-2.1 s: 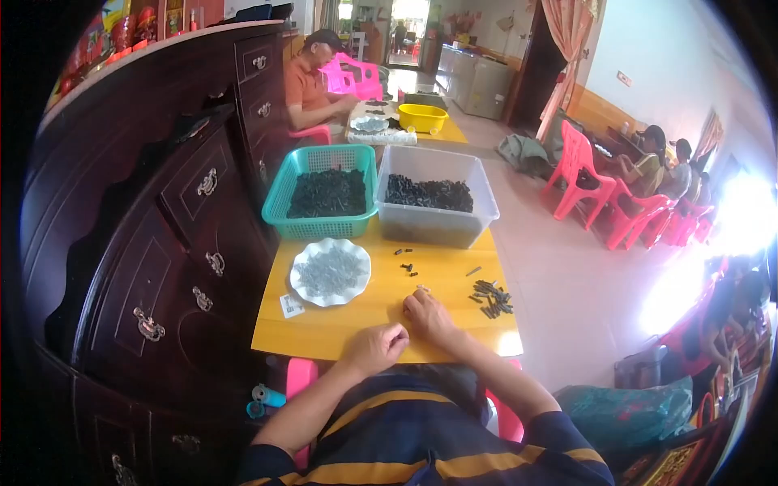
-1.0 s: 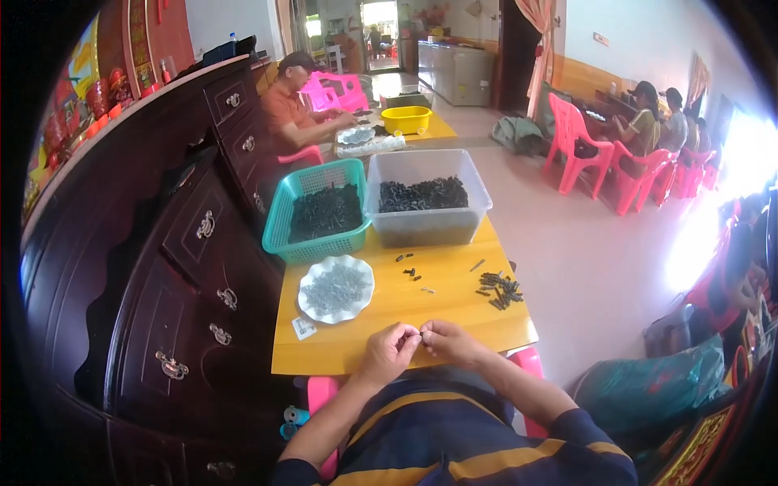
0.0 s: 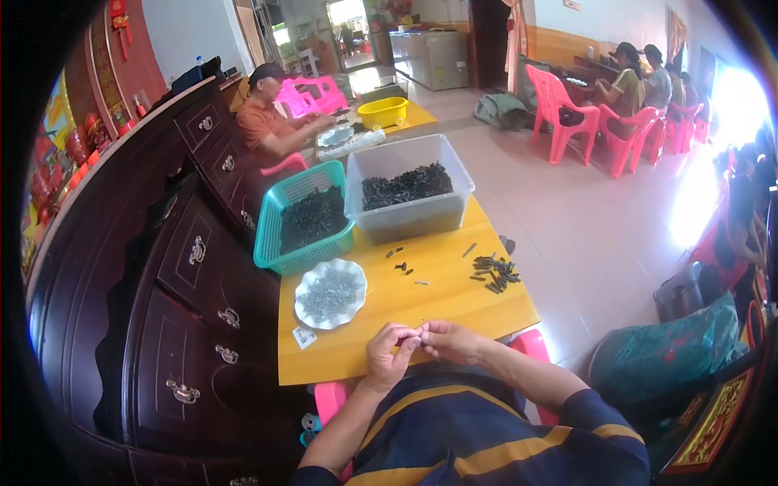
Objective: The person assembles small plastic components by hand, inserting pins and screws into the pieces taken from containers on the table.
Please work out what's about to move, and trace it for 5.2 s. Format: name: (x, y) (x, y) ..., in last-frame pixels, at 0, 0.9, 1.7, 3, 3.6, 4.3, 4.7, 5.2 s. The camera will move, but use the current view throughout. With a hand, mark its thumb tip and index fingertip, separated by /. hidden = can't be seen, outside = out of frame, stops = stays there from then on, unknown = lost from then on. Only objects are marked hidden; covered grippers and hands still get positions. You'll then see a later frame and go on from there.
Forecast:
small black plastic housing: hidden hidden (421, 325) (421, 321) (415, 331) (415, 337) stops
left hand: (417, 336)/(416, 334) (415, 334)/(414, 333) (414, 336)/(409, 322) (443, 359)/(443, 355) (398, 335)/(397, 328) (406, 339)/(405, 334) (406, 341)/(407, 337) (405, 338)/(408, 331)
right hand: (422, 336)/(416, 340) (423, 328)/(417, 333) (426, 324)/(420, 324) (429, 322)/(423, 320) (423, 330)/(415, 326) (420, 337)/(417, 332) (418, 340)/(416, 338) (417, 342)/(411, 340)

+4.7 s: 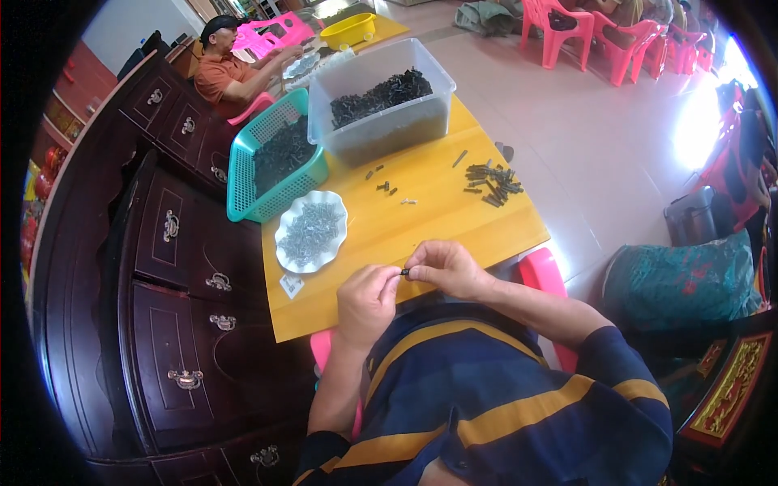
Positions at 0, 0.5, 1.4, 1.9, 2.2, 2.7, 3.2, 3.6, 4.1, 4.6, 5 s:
left hand: (396, 275)/(396, 271) (394, 272)/(396, 263) (410, 280)/(407, 257) (413, 279)/(408, 253) (411, 280)/(409, 258) (409, 277)/(408, 262) (407, 280)/(407, 262) (408, 277)/(405, 266) (302, 201)/(298, 191) (384, 197)/(377, 180) (390, 190)/(385, 186)
right hand: (410, 271)/(408, 269) (409, 274)/(403, 272) (412, 266)/(402, 270) (411, 265)/(400, 272) (413, 263)/(401, 273) (412, 264)/(401, 274) (410, 266)/(400, 277) (407, 270)/(397, 283) (404, 271)/(393, 275) (406, 262)/(399, 266) (406, 260)/(398, 264)

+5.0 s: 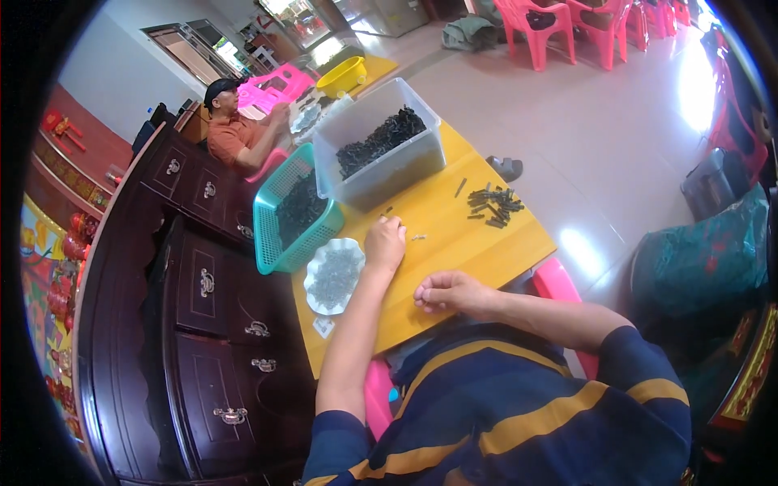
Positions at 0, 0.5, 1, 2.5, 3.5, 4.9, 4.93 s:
left hand: (404, 228)/(398, 225) (398, 243)/(394, 241) (436, 273)/(434, 269) (428, 282)/(426, 274) (415, 238)/(412, 233) (416, 274)/(413, 272) (416, 274)/(413, 272)
right hand: (423, 292)/(417, 297) (424, 287)/(419, 292) (436, 265)/(424, 271) (433, 265)/(429, 281) (430, 268)/(430, 282) (435, 256)/(441, 254) (433, 259)/(438, 258)

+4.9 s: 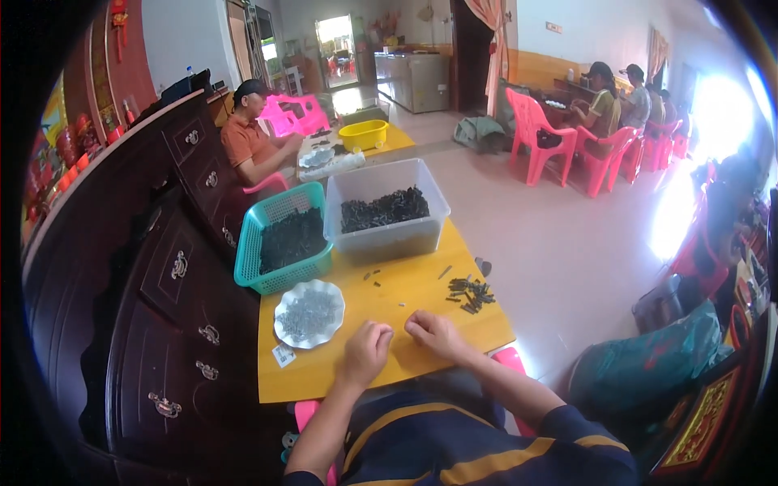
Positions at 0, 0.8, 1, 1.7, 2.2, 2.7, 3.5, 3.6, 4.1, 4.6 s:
small black plastic housing: hidden (402, 335) (402, 336) (410, 328) (415, 323) (415, 323) (412, 318) (409, 320) (401, 333) (399, 330)
right hand: (407, 324)/(410, 325) (402, 331)/(401, 340) (401, 333)/(400, 340) (402, 330)/(404, 334) (417, 287)/(422, 287) (420, 296)/(426, 292) (414, 318)/(417, 321) (412, 317)/(412, 325) (405, 328)/(401, 331) (402, 332)/(396, 336)

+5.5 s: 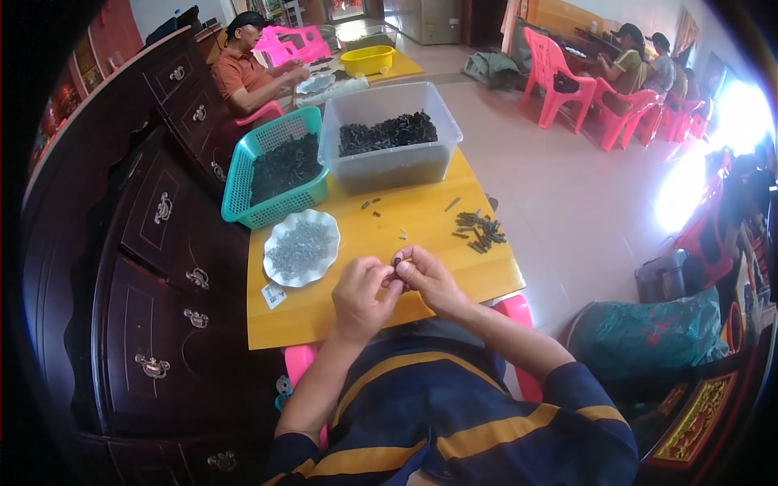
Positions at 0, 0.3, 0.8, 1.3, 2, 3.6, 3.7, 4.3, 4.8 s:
small black plastic housing: (396, 264) (394, 264) (393, 270) (389, 276) (389, 278) (391, 283) (390, 283) (389, 269) (389, 271)
left hand: (397, 280)/(390, 271) (390, 279)/(387, 273) (377, 275)/(375, 272) (379, 276)/(378, 272) (380, 283)/(379, 279) (380, 284)/(382, 279) (381, 284)/(383, 279) (381, 279)/(380, 260) (391, 280)/(386, 262)
right hand: (400, 262)/(394, 264) (399, 265)/(393, 265) (398, 272)/(394, 269) (395, 277)/(391, 273) (395, 276)/(389, 278) (393, 275)/(392, 284) (393, 276)/(391, 284) (397, 265)/(391, 272) (397, 266)/(388, 270)

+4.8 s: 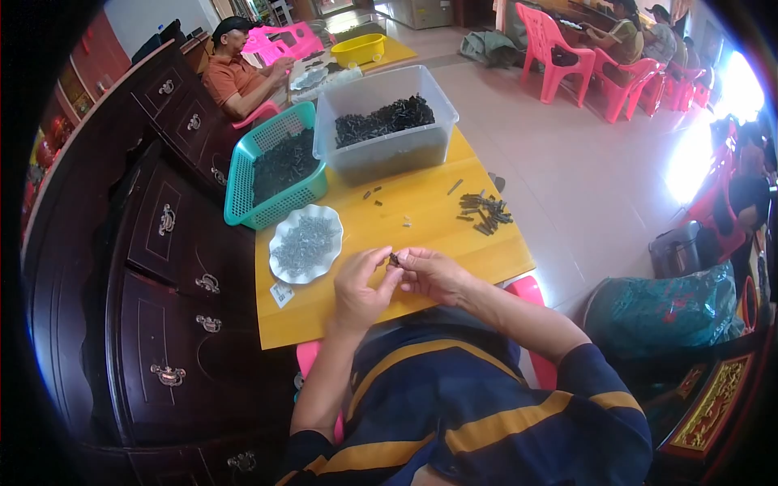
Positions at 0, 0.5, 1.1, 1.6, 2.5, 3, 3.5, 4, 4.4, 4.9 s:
short black plastic piece: (367, 194) (367, 194) (367, 194) (367, 194) (367, 194) (367, 194) hidden hidden hidden (422, 218)
left hand: (396, 269)/(389, 252) (394, 271)/(386, 252) (400, 273)/(394, 249) (398, 271)/(389, 256) (381, 274)/(385, 265) (306, 191)/(300, 163) (375, 207)/(378, 193) (360, 199)/(360, 191) (399, 227)/(395, 218) (397, 217)/(401, 206)
right hand: (402, 254)/(394, 259) (400, 256)/(391, 262) (400, 258)/(391, 264) (409, 244)/(393, 256) (412, 239)/(399, 248) (408, 238)/(396, 250) (399, 246)/(388, 258) (399, 246)/(388, 259) (406, 237)/(398, 246) (432, 215)/(427, 217)

